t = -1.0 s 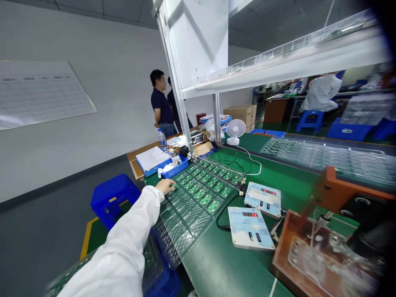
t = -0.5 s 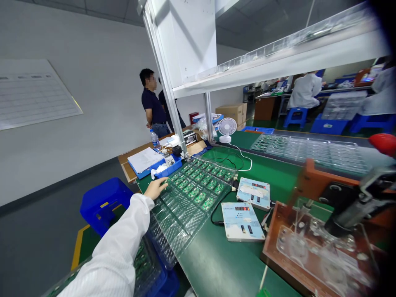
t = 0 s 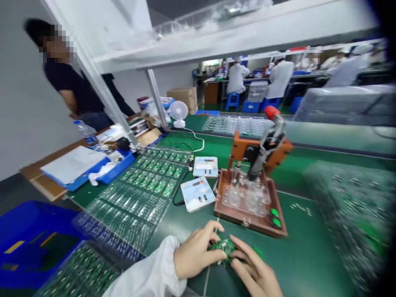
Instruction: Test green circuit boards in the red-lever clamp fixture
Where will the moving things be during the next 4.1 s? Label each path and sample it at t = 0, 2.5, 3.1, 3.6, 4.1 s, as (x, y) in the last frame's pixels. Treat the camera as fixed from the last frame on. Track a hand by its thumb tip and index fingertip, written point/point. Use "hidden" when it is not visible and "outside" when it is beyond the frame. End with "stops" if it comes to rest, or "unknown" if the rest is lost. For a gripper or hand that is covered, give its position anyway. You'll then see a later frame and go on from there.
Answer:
small stack of green circuit boards: (223, 248) (213, 236) (213, 236) (221, 246) (230, 257)
small stack of green circuit boards: hidden (111, 193) (152, 215) (228, 257) (227, 249)
left hand: (224, 260)/(224, 237) (114, 192)/(111, 189) (113, 188)/(109, 189) (218, 246)/(219, 254) (220, 249)/(236, 246)

